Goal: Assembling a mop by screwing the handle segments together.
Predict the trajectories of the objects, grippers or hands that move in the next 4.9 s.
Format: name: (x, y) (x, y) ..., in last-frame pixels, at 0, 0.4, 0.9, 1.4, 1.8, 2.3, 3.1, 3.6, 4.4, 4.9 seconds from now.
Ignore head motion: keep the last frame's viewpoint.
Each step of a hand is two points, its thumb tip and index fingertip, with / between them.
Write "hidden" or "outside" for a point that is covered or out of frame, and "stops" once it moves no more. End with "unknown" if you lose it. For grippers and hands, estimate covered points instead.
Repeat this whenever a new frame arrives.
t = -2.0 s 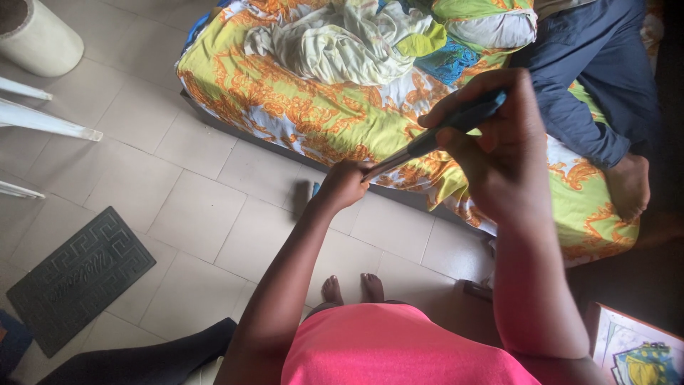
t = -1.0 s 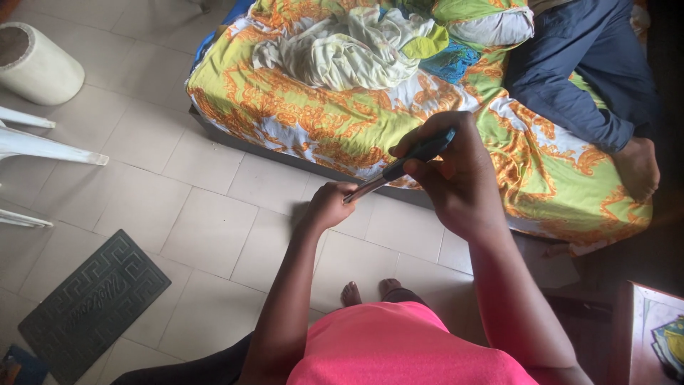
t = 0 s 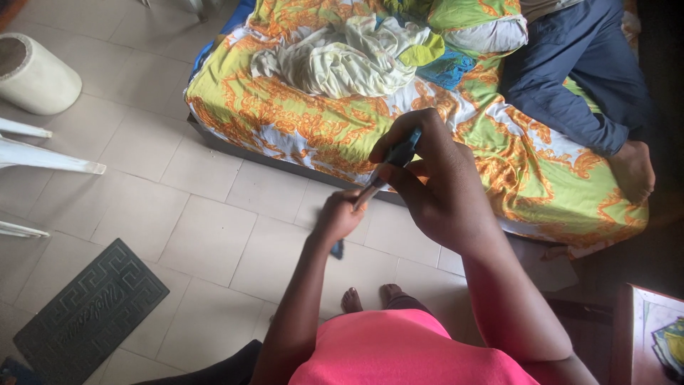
broom with metal pole and blue grip: (359, 200) (331, 189) (374, 179) (353, 161) (314, 135) (293, 121) (218, 138) (181, 136) (160, 157) (126, 157)
left hand: (362, 207)/(363, 204) (326, 193)/(329, 189) (376, 192)/(378, 188) (352, 168)/(346, 162) (310, 151)/(310, 147) (305, 141)/(300, 140) (247, 154)/(246, 146) (214, 147)/(207, 135) (195, 171)/(199, 170) (168, 162)/(167, 169)
right hand: (382, 170)/(389, 142) (377, 173)/(388, 148) (383, 115)/(383, 76) (333, 103)/(331, 73) (336, 70)/(339, 43) (270, 15)/outside (164, 68)/(171, 36) (122, 84)/(128, 57) (43, 60)/(50, 25) (43, 147)/(42, 123)

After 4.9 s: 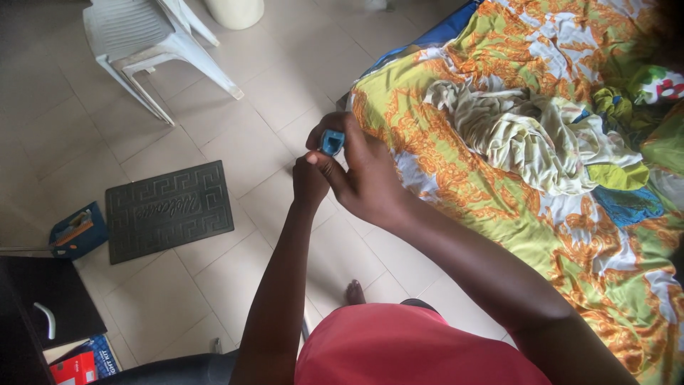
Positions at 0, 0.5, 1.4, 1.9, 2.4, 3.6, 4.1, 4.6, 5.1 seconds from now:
broom with metal pole and blue grip: (324, 156) (342, 175) (360, 131) (406, 109) (399, 92) (416, 53) (383, 60) (365, 37) (346, 41)
left hand: (332, 158)/(326, 162) (341, 186)/(345, 187) (352, 151)/(350, 148) (397, 139)/(393, 135) (392, 116)/(382, 115) (391, 91)/(391, 91) (367, 87)/(369, 84) (355, 61)/(354, 65) (341, 83)/(343, 83)
right hand: (310, 155)/(324, 134) (330, 93)/(360, 66) (370, 104)/(388, 77) outside (405, 2)/outside outside outside outside outside

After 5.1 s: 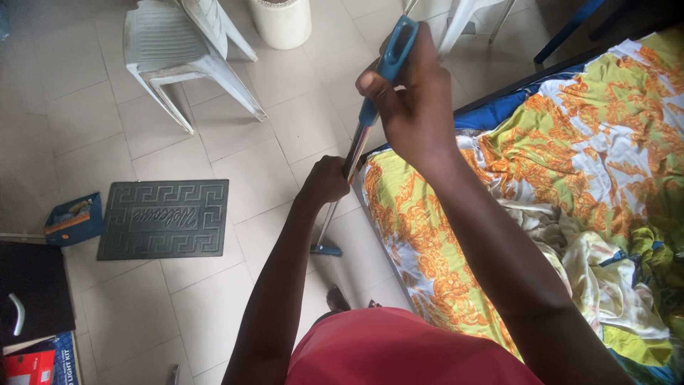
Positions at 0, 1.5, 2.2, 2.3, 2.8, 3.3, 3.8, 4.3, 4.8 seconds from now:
broom with metal pole and blue grip: (348, 171) (291, 205) (281, 199) (285, 207) (288, 216) (281, 178) (269, 179) (244, 266) (256, 357)
left hand: (345, 181)/(346, 183) (298, 209)/(300, 211) (294, 195)/(294, 196) (294, 201)/(295, 206) (298, 214)/(300, 213) (300, 176)/(296, 186) (273, 182)/(274, 179) (254, 249)/(241, 245) (264, 321)/(248, 315)
right hand: (357, 73)/(385, 55) (270, 143)/(287, 116) (234, 198)/(246, 157) (252, 167)/(269, 135) (265, 172)/(281, 147) (262, 185)/(264, 156) (251, 162)/(241, 137) (246, 283)/(222, 271) outside

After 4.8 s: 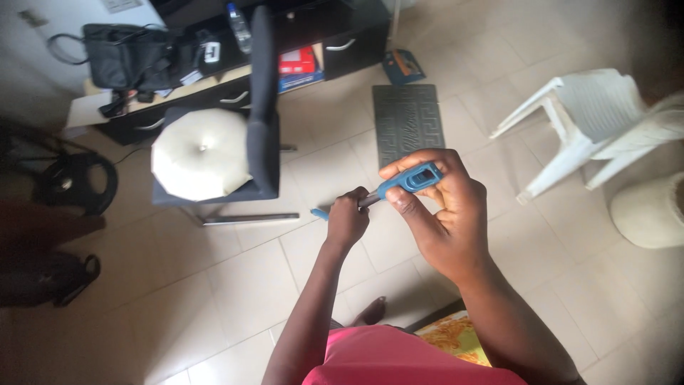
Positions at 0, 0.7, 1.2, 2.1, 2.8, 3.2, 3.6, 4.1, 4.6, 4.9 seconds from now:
broom with metal pole and blue grip: (362, 202) (241, 250) (189, 262) (135, 274) outside outside outside outside outside outside
left hand: (363, 209)/(368, 195) (266, 249)/(265, 237) (218, 257)/(220, 241) (151, 258)/(150, 252) (25, 376)/(8, 372) outside outside outside outside outside
right hand: (391, 191)/(403, 165) (184, 260)/(187, 235) (120, 277)/(120, 247) (108, 287)/(94, 278) outside outside outside outside outside outside

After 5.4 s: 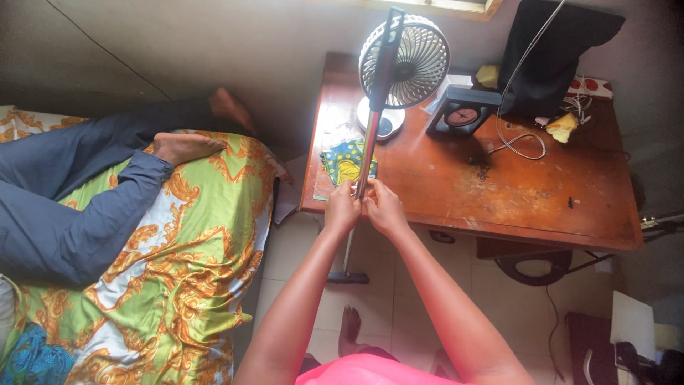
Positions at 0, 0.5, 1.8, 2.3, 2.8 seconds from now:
broom with metal pole and blue grip: (360, 192) (375, 187) (378, 188) (372, 197) (372, 197)
left hand: (358, 196)/(355, 183) (371, 194)/(373, 191) (349, 212)/(340, 192) (292, 218)/(291, 207) (252, 211)/(259, 202)
right hand: (365, 197)/(369, 181) (370, 191)/(375, 189) (368, 203)/(367, 192) (272, 225)/(272, 221) (229, 219)/(247, 200)

